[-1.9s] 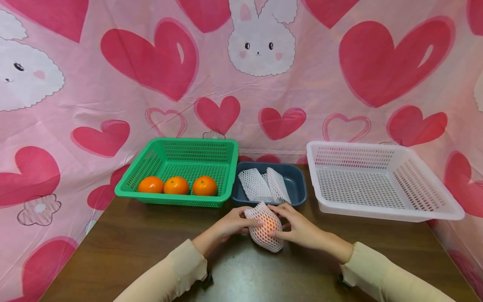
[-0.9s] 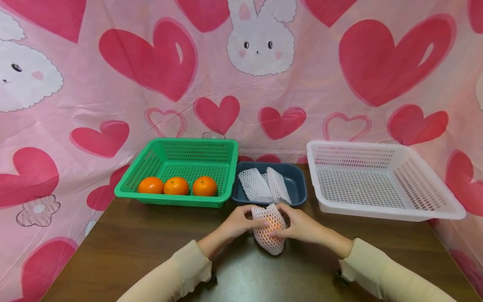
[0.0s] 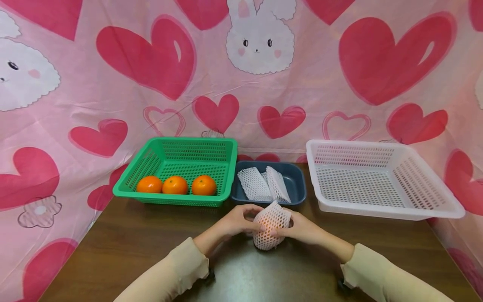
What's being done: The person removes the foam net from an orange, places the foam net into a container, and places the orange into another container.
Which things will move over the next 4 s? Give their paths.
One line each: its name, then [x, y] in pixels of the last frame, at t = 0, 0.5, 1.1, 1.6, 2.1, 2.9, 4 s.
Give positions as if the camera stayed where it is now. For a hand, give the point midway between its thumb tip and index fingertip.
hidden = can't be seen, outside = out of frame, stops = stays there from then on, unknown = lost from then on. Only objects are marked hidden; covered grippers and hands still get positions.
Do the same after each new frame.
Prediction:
orange: [269, 229] [268, 230] [265, 233] [264, 237] [260, 233] stops
white foam net: [271, 226] [269, 226] [266, 228] [267, 229] [263, 225] [263, 215] [264, 186]
right hand: [272, 227] [275, 230] [271, 226] [269, 227] [269, 231] [266, 226] [270, 187]

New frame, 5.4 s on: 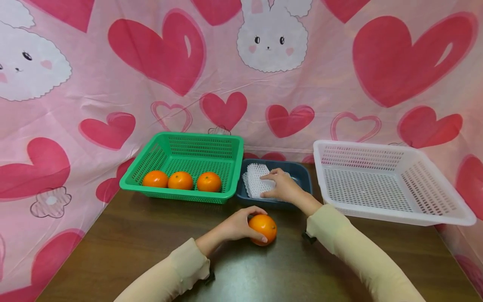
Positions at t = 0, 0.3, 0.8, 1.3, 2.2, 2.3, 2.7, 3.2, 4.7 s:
orange: [263, 230] [262, 230] [261, 229] [252, 221] [213, 179] [212, 175] [208, 164] [203, 158] [205, 169]
left hand: [267, 228] [267, 227] [266, 226] [256, 216] [212, 172] [210, 168] [206, 156] [200, 150] [204, 164]
right hand: [261, 188] [260, 193] [261, 190] [264, 182] [248, 175] [246, 175] [237, 178] stops

